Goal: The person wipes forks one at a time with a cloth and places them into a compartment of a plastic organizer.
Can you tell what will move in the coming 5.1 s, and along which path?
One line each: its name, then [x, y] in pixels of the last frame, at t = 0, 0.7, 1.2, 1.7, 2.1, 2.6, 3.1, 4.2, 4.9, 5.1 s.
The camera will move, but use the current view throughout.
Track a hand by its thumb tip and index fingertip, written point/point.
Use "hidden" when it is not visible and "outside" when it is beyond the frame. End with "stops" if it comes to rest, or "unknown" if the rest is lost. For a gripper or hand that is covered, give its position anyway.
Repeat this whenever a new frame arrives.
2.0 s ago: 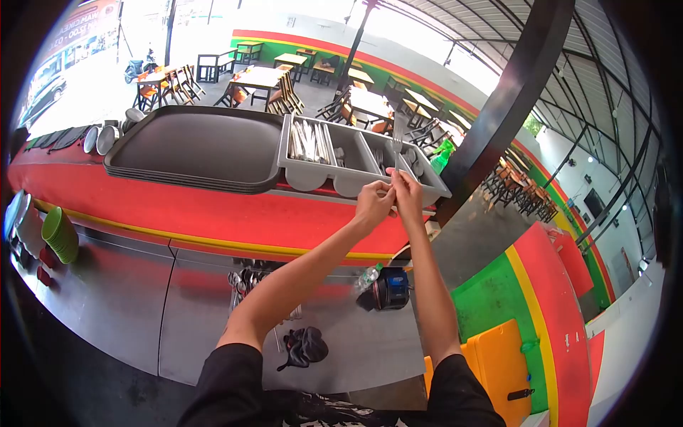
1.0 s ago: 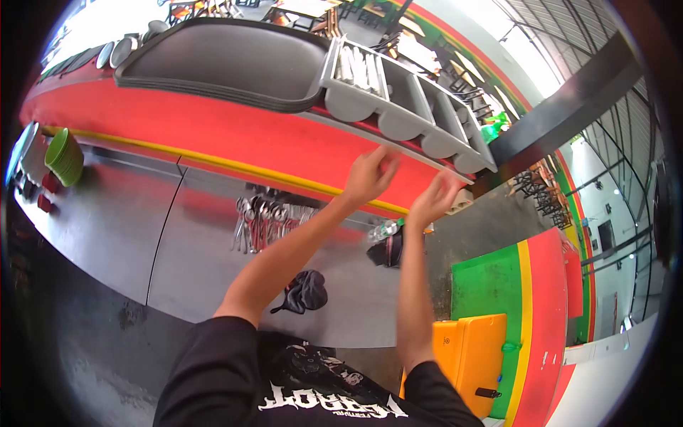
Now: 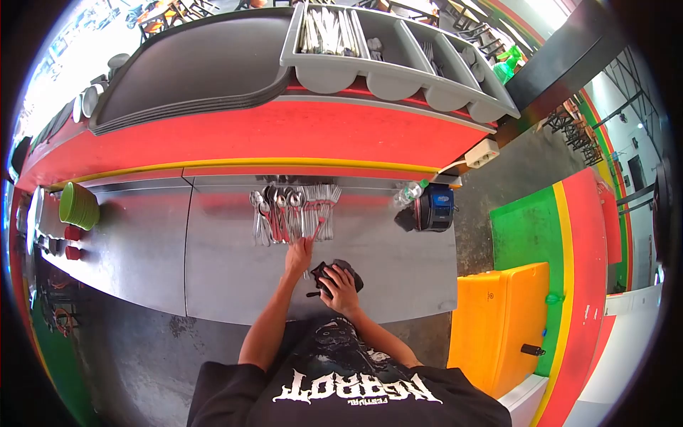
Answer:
metal fork: [308, 227] [328, 273] [336, 272] [339, 271] [342, 280] [285, 296] [346, 280] [324, 260] [348, 266] [348, 274]
black and pink cloth: [337, 278] [346, 267] [352, 265] [353, 265] [354, 268] [350, 260] [345, 256] [351, 263] [350, 290] [349, 291]
left hand: [309, 239]/[306, 244] [332, 284]/[329, 279] [337, 285]/[334, 285] [340, 285]/[338, 284] [341, 296]/[339, 294] [276, 306]/[275, 305] [329, 294]/[330, 294] [323, 286]/[320, 285] [334, 289]/[333, 288] [338, 293]/[336, 292]
right hand: [323, 291]/[322, 279] [345, 276]/[348, 263] [357, 270]/[357, 262] [356, 272]/[356, 263] [355, 271]/[357, 262] [348, 263]/[357, 259] [341, 262]/[349, 253] [354, 267]/[359, 261] [347, 293]/[350, 287] [345, 294]/[347, 288]

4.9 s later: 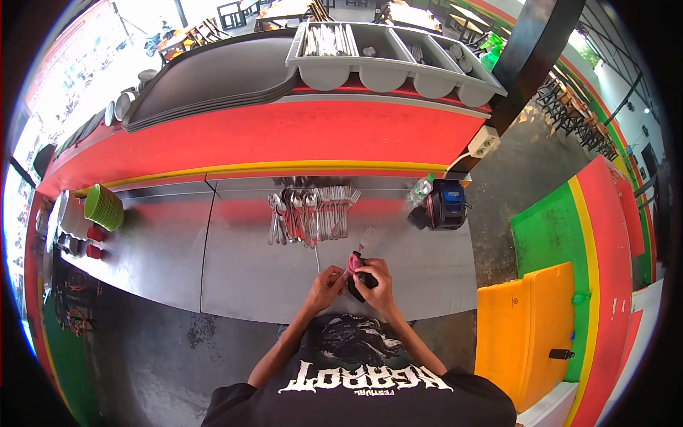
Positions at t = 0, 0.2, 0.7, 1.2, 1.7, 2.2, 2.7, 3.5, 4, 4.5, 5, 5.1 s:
metal fork: [359, 254] [359, 262] [360, 282] [356, 258] [361, 263] [369, 289] [382, 266] [350, 259] [360, 266] [374, 283] [349, 259] [352, 260]
black and pink cloth: [360, 274] [359, 275] [380, 265] [399, 261] [352, 273] [400, 268] [377, 286] [376, 271] [347, 276] [395, 262] [405, 250] [368, 265]
left hand: [345, 277]/[344, 277] [349, 280]/[347, 281] [350, 298]/[345, 300] [342, 278]/[342, 279] [344, 282]/[343, 277] [354, 300]/[353, 299] [355, 281]/[359, 283] [338, 278]/[345, 285] [339, 290]/[342, 281] [342, 296]/[351, 308] [348, 273]/[357, 277] [350, 279]/[357, 279]
right hand: [356, 277]/[359, 270] [354, 279]/[356, 271] [383, 261]/[387, 254] [401, 254]/[406, 253] [346, 277]/[349, 269] [401, 259]/[406, 257] [389, 269]/[377, 262] [382, 261]/[388, 253] [342, 276]/[343, 266] [404, 248]/[407, 245] [411, 242]/[414, 236] [373, 264]/[377, 255]

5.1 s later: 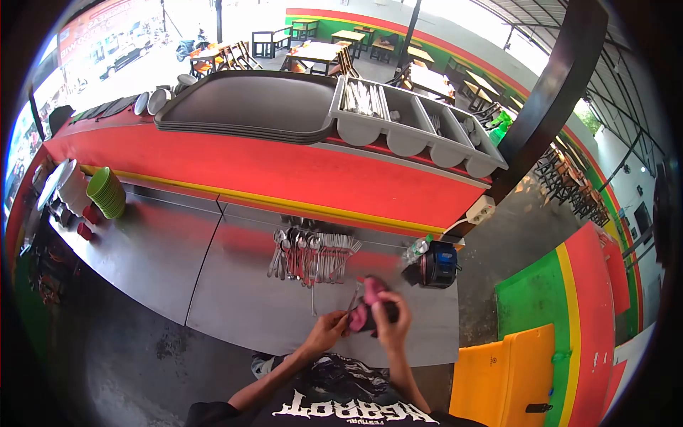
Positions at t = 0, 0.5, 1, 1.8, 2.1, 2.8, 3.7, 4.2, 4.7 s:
metal fork: [352, 302] [352, 306] [354, 313] [358, 295] [376, 281] [431, 141] [441, 114] [439, 124] hidden
black and pink cloth: [370, 305] [346, 318] [366, 297] [355, 321] stops
left hand: [348, 318]/[354, 320] [340, 324]/[341, 323] [347, 329]/[355, 329] [346, 320]/[355, 322] [363, 309]/[372, 314] [431, 185]/[426, 190] [440, 127]/[433, 129] [440, 122]/[430, 127] [442, 133]/[428, 143]
right hand: [376, 305]/[380, 297] [341, 318]/[345, 311] [366, 291]/[369, 285] [357, 306]/[351, 302] [375, 289]/[362, 287] [431, 155]/[426, 161] [439, 114]/[441, 122] [442, 113]/[442, 123] [463, 120]/[456, 118]

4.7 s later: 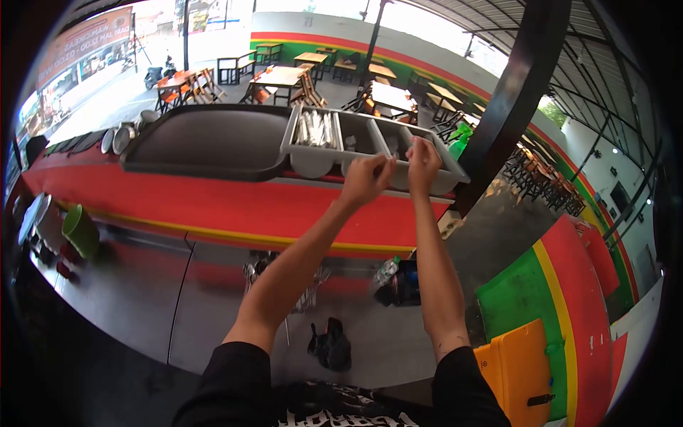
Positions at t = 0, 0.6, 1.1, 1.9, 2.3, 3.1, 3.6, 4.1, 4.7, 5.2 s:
metal fork: [286, 329] [286, 329] [285, 321] [285, 322] [298, 335] [303, 350] [312, 346] [309, 347] [308, 350] [312, 344]
black and pink cloth: [331, 346] [330, 347] [329, 327] [328, 328] [331, 335] [312, 339] [328, 309] [323, 336] [310, 334] [333, 315]
left hand: [394, 159]/[380, 171] [293, 348]/[284, 348] [289, 340]/[282, 338] [285, 335]/[280, 337] [300, 353]/[299, 355] [306, 362]/[306, 362] stops
right hand: [416, 141]/[409, 141] [316, 359]/[317, 343] [313, 330]/[318, 321] [314, 335]/[317, 323] [333, 354]/[337, 340] [311, 350]/[312, 336] [330, 316]/[330, 303] [324, 348]/[334, 338] [315, 342]/[314, 328] [339, 317]/[346, 310]

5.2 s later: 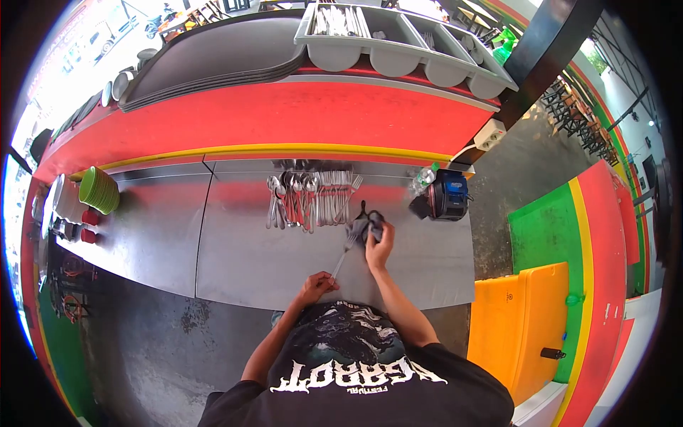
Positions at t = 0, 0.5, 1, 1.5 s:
metal fork: [341, 260] [367, 264] [348, 256] [341, 264]
black and pink cloth: [365, 227] [363, 271] [347, 263] [344, 275]
left hand: [332, 280]/[334, 281] [344, 283]/[355, 279] [337, 277]/[342, 285] [333, 286]/[332, 294]
right hand: [372, 230]/[380, 222] [365, 271]/[362, 268] [349, 253]/[357, 253] [338, 284]/[342, 269]

